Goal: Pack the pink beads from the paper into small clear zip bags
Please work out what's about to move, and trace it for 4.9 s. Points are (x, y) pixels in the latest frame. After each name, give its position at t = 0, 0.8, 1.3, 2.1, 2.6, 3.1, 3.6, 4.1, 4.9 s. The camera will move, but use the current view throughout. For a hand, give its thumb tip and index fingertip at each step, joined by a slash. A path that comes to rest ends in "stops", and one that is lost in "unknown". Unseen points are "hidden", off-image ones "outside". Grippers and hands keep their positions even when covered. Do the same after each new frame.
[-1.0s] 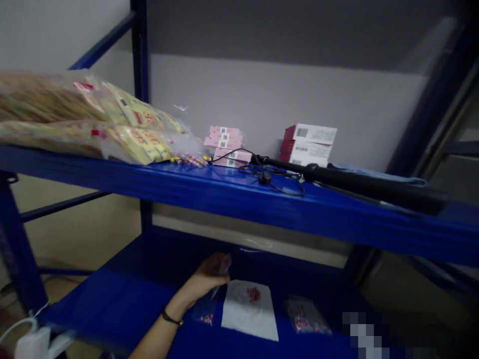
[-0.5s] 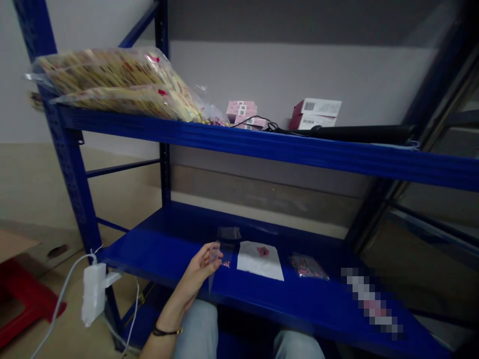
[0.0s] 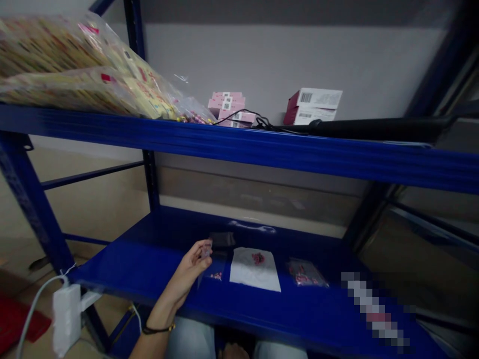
small clear zip bag: (204, 260) (212, 306) (239, 339) (238, 311) (235, 282) (228, 306) (233, 289) (237, 281) (243, 285)
left hand: (211, 258)/(211, 242) (220, 303)/(220, 280) (247, 343)/(250, 307) (240, 310)/(249, 283) (233, 284)/(243, 269) (225, 289)/(237, 282) (229, 278)/(240, 272) (229, 266)/(244, 264) (241, 272)/(251, 268)
right hand: (215, 356)/(216, 341) (263, 266)/(257, 262) (261, 263)/(258, 264) (263, 260)/(259, 262) (241, 276)/(235, 283) (272, 261)/(266, 259) (263, 263)/(260, 264) (264, 262)/(259, 263) (266, 255)/(262, 256)

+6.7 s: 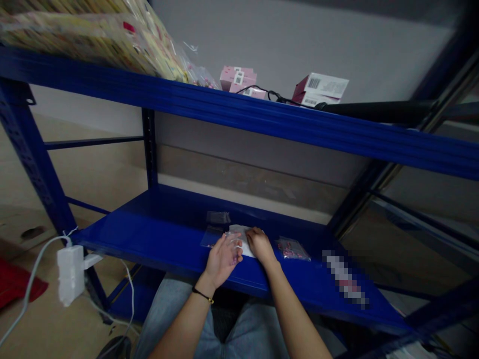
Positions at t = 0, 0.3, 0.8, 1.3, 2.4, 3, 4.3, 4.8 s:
small clear zip bag: (234, 247) (233, 248) (235, 249) (239, 246) (239, 250) (243, 251) (240, 336) (238, 339)
left hand: (226, 234)/(240, 234) (227, 235)/(240, 235) (232, 236)/(243, 236) (230, 233)/(243, 234) (231, 235)/(244, 236) (237, 238)/(249, 243) (237, 299)/(233, 310) (237, 303)/(235, 312)
right hand: (250, 235)/(247, 237) (249, 235)/(247, 237) (253, 222)/(250, 222) (259, 230)/(255, 231) (257, 229)/(253, 231) (253, 240)/(246, 238) (243, 300)/(246, 310) (238, 306)/(241, 314)

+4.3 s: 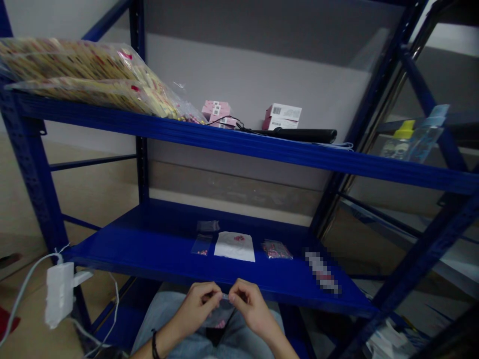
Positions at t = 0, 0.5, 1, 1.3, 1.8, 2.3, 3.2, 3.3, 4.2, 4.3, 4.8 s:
small clear zip bag: (220, 312) (220, 317) (222, 318) (251, 279) (282, 261) stops
small clear zip bag: hidden hidden hidden hidden (213, 224) (212, 223) (229, 245) (231, 244) (230, 248) (226, 249) (221, 251)
left hand: (223, 293)/(220, 304) (223, 298)/(222, 306) (227, 306)/(217, 318) (213, 277)/(213, 286) (215, 229)/(214, 221) (218, 225)/(215, 217) (235, 245)/(237, 240) (235, 246)/(237, 241) (235, 247)/(236, 241) (232, 245)/(234, 240) (226, 240)/(230, 238)
right hand: (228, 293)/(231, 302) (223, 300)/(227, 307) (226, 308)/(232, 316) (264, 268)/(264, 276) (298, 263)/(298, 263) (296, 259)/(301, 258) (243, 239)/(241, 240) (243, 238)/(241, 239) (243, 233)/(239, 233) (244, 234)/(239, 233) (238, 238)/(237, 240)

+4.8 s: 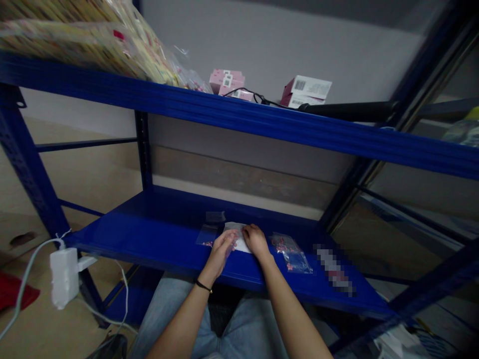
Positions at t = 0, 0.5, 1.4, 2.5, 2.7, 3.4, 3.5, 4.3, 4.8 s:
small clear zip bag: (229, 244) (230, 243) (229, 243) (228, 242) (228, 242) (229, 244) (232, 250) (226, 310) (227, 301)
right hand: (245, 230)/(244, 231) (245, 229)/(245, 231) (248, 229)/(245, 231) (250, 229)/(248, 229) (249, 228)/(248, 229) (239, 235)/(233, 235) (240, 246)/(235, 246) (239, 293)/(239, 298) (238, 295)/(241, 299)

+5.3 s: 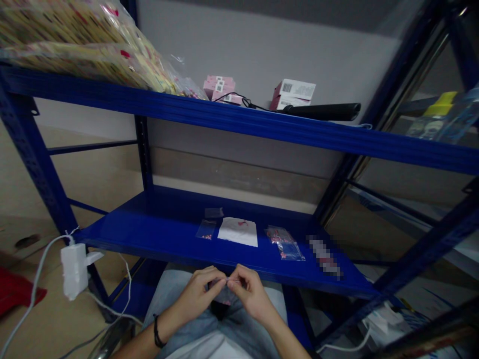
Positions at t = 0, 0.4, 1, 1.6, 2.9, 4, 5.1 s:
small clear zip bag: (224, 294) (222, 302) (289, 248) stops
small clear zip bag: (214, 212) (214, 212) (216, 212) (217, 209) (235, 254) (232, 236) (230, 231)
left hand: (226, 280)/(228, 290) (227, 288)/(216, 304) (215, 214)/(215, 209) (225, 217)/(223, 208) (239, 275)/(246, 252) (240, 242)/(242, 234) (236, 229)/(239, 224)
right hand: (227, 281)/(230, 288) (228, 288)/(235, 298) (300, 247)/(301, 250) (300, 247)/(301, 254) (253, 279)/(236, 264) (251, 223)/(248, 223) (239, 217)/(236, 221)

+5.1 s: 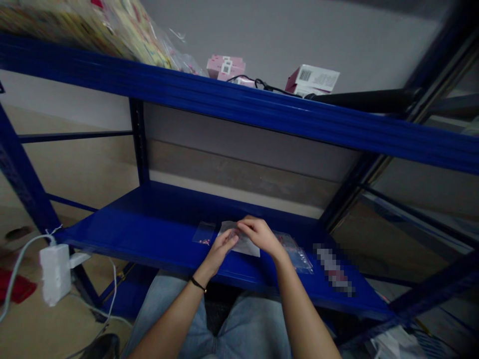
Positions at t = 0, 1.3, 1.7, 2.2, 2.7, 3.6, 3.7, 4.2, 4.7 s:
left hand: (238, 237)/(241, 230) (225, 231)/(232, 229) (226, 232)/(232, 230) (221, 230)/(230, 229) (224, 231)/(232, 230) (232, 234)/(237, 233) (231, 234)/(237, 233) (221, 229)/(231, 229) (221, 228)/(230, 229)
right hand: (242, 224)/(238, 228) (250, 221)/(246, 222) (231, 221)/(233, 227) (245, 225)/(240, 224) (243, 229)/(240, 228) (241, 221)/(239, 222) (238, 223)/(236, 227) (241, 229)/(238, 227) (241, 227)/(239, 228)

